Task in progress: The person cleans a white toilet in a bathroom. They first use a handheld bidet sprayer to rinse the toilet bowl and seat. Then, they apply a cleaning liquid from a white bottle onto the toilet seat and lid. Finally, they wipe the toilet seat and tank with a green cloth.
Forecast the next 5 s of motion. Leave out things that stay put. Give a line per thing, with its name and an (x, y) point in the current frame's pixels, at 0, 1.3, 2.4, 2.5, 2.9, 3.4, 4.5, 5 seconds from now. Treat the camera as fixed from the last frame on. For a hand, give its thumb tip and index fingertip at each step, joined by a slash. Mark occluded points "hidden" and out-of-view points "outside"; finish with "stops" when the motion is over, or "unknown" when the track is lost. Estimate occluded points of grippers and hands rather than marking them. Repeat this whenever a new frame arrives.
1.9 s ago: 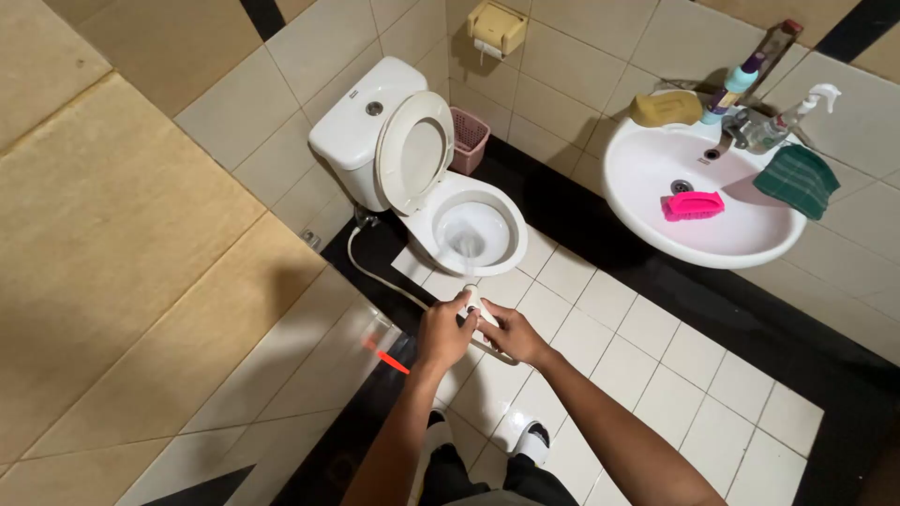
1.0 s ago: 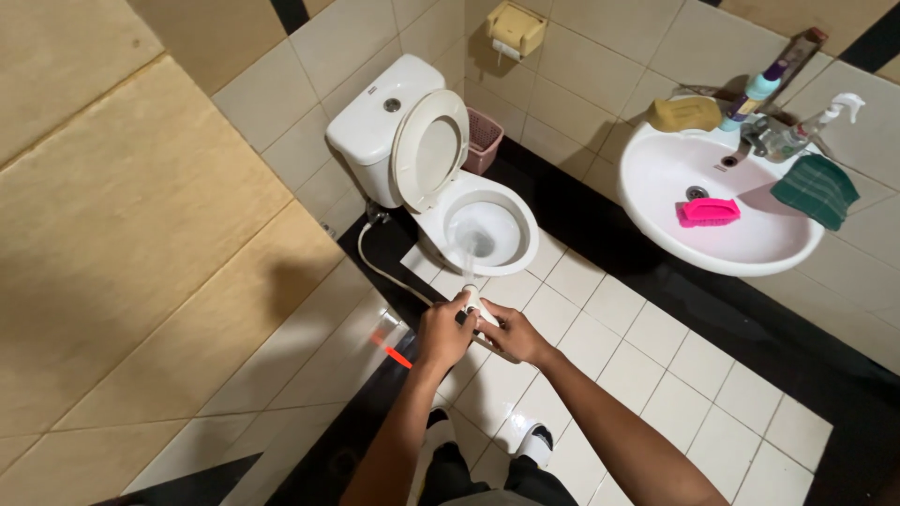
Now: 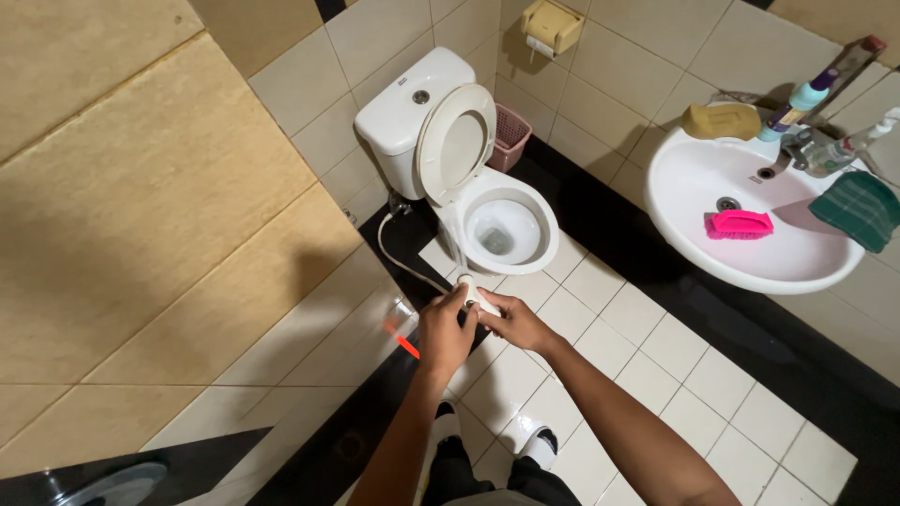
white handheld bidet sprayer: (474, 295) (514, 293) (473, 272) (468, 272) (450, 279) (453, 290) (500, 296) (522, 295)
left hand: (476, 305)/(465, 284) (515, 298)/(513, 276) (472, 284)/(465, 258) (466, 283)/(459, 258) (452, 292)/(441, 268) (459, 304)/(443, 282) (504, 304)/(493, 282) (523, 302)/(517, 278)
right hand: (477, 314)/(469, 287) (507, 305)/(506, 296) (471, 293)/(480, 267) (467, 294)/(474, 267) (455, 300)/(454, 277) (456, 310)/(448, 289) (499, 314)/(494, 293) (515, 307)/(518, 291)

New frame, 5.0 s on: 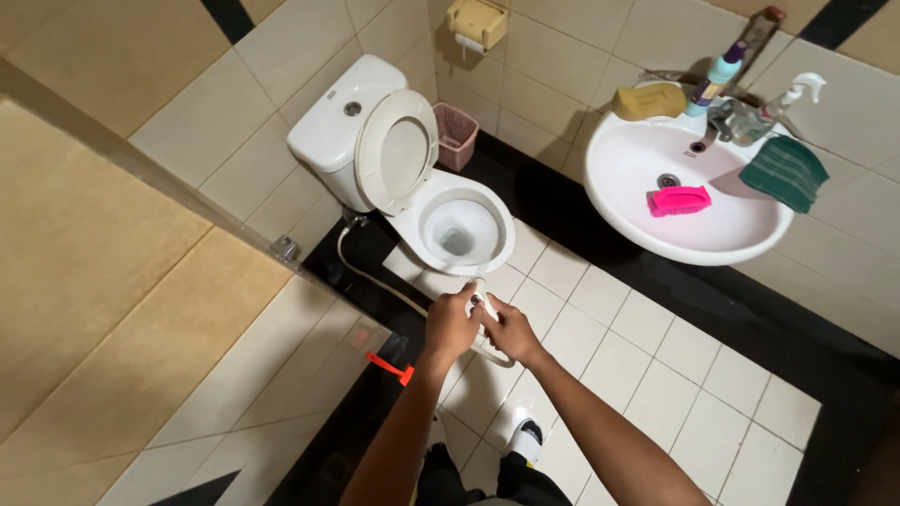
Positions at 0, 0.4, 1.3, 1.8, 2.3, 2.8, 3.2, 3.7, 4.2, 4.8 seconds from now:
white handheld bidet sprayer: (482, 297) (482, 288) (495, 280) (488, 267) (461, 227) (429, 182) (407, 164) (356, 148) (316, 169) (282, 208)
left hand: (482, 304)/(475, 281) (482, 298)/(475, 275) (499, 295)/(484, 272) (497, 286)/(473, 268) (465, 241)/(455, 226) (437, 200)/(426, 182) (417, 181)/(408, 162) (374, 168)/(345, 151) (341, 210)/(304, 183) (309, 245)/(275, 217)
right hand: (476, 309)/(480, 292) (477, 304)/(479, 286) (495, 301)/(491, 272) (490, 296)/(483, 257) (474, 269)/(465, 221) (444, 199)/(434, 158) (421, 179)/(402, 153) (376, 161)/(363, 144) (329, 176)/(312, 164) (294, 215)/(278, 207)

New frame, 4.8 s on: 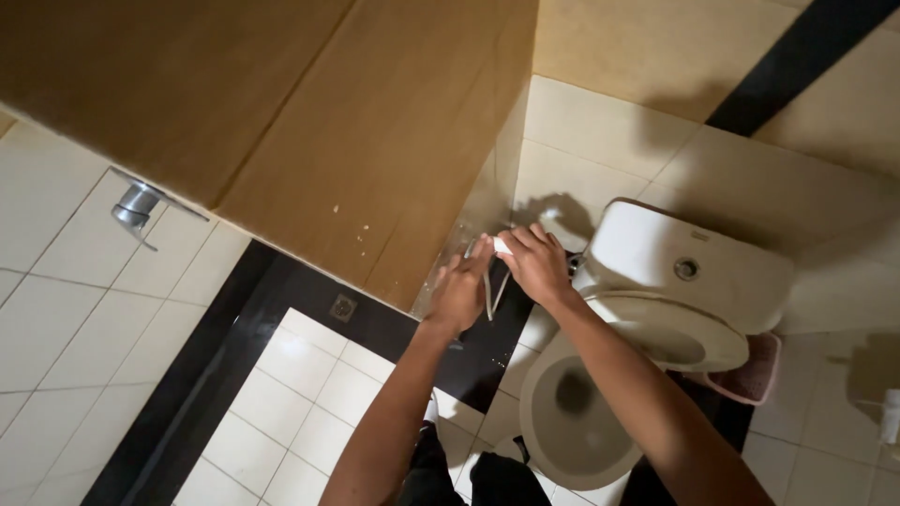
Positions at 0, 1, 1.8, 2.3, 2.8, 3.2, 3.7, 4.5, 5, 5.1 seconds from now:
white handheld bidet sprayer: (499, 247) (492, 244) (548, 307) stops
left hand: (473, 283)/(489, 240) (495, 272)/(489, 245) (577, 326)/(571, 270) (658, 392)/(666, 330) (675, 431)/(687, 373) (671, 442)/(684, 387) (664, 445)/(674, 395) (670, 416)/(672, 372) (693, 386)/(707, 349) (694, 381)/(705, 347)
right hand: (500, 256)/(502, 237) (509, 260)/(489, 223) (610, 330)/(635, 281) (711, 426)/(776, 388) outside/(842, 498) outside outside (740, 482)/(794, 458) (713, 403)/(753, 383) (708, 390)/(747, 363)

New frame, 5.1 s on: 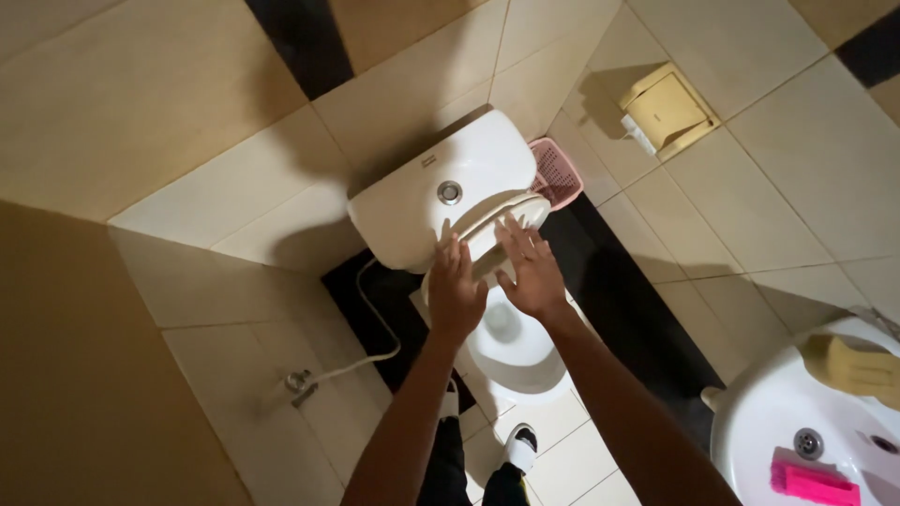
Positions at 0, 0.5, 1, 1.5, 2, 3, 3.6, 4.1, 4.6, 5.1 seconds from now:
white toilet seat ring: (491, 239) (489, 245) (528, 295) (536, 326) (532, 322) (522, 341) stops
white toilet lid: (484, 224) (484, 224) (484, 224) (484, 224) (484, 224) (484, 224) (484, 224) (489, 249) (486, 258) (508, 293)
left hand: (481, 278)/(461, 243) (481, 280)/(469, 254) (527, 334)/(523, 318) (545, 380)/(548, 352) (545, 368)/(561, 355) (542, 386)/(541, 357) (509, 328)/(500, 292) (470, 270)/(453, 238) (468, 277)/(461, 254) (501, 326)/(505, 310)
right hand: (496, 274)/(497, 225) (495, 272)/(494, 234) (544, 325)/(552, 307) (559, 379)/(577, 356) (553, 382)/(573, 361) (563, 392)/(578, 366) (563, 339)/(576, 306) (493, 269)/(496, 231) (490, 272)/(486, 242) (521, 313)/(526, 301)

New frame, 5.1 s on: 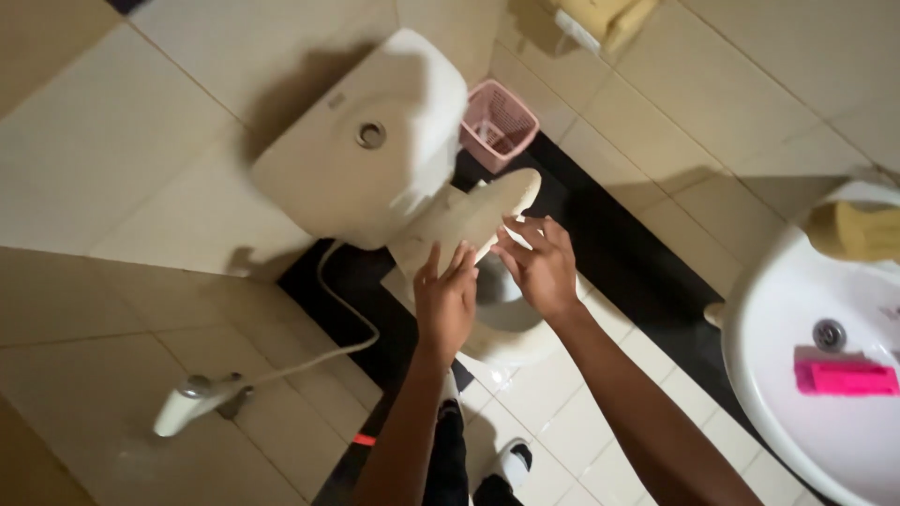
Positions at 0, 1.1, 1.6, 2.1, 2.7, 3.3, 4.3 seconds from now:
white toilet lid: (471, 228) (488, 273) (487, 268) (507, 314) stops
left hand: (472, 274)/(473, 252) (524, 336)/(537, 310) (514, 334)/(528, 305) (536, 399)/(539, 350) outside/(748, 471) outside outside
right hand: (494, 249)/(498, 231) (544, 346)/(555, 320) (542, 341)/(553, 315) (589, 401)/(602, 365) outside outside outside

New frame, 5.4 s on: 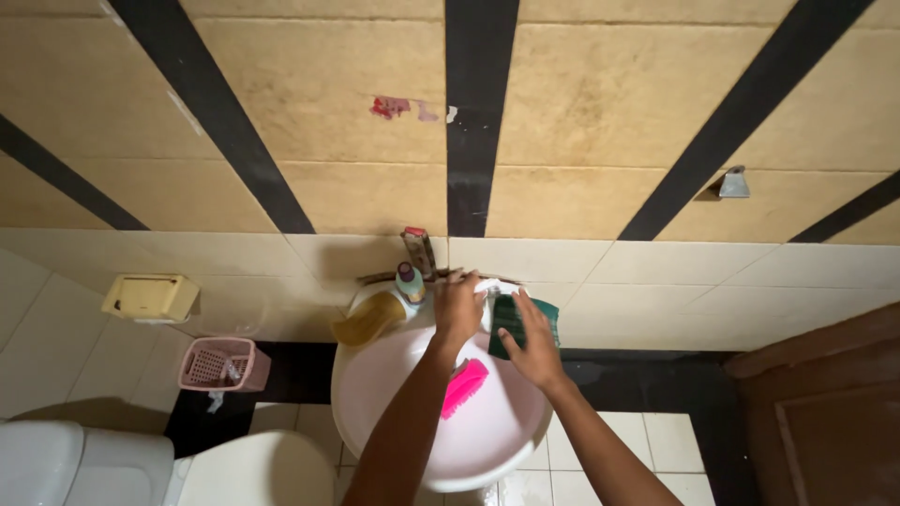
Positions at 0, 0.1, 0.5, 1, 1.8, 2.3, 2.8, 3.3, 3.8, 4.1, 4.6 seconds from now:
clear spray bottle with white trigger: (489, 301) (490, 300) (506, 307) (433, 323) outside outside outside outside outside outside outside
left hand: (483, 294)/(479, 274) (485, 295)/(482, 277) (503, 307)/(495, 294) (406, 357)/(390, 343) outside outside outside outside outside outside outside
right hand: (501, 334)/(515, 291) (500, 330)/(517, 287) (493, 334)/(525, 280) (414, 374)/(425, 310) outside outside outside outside outside outside outside

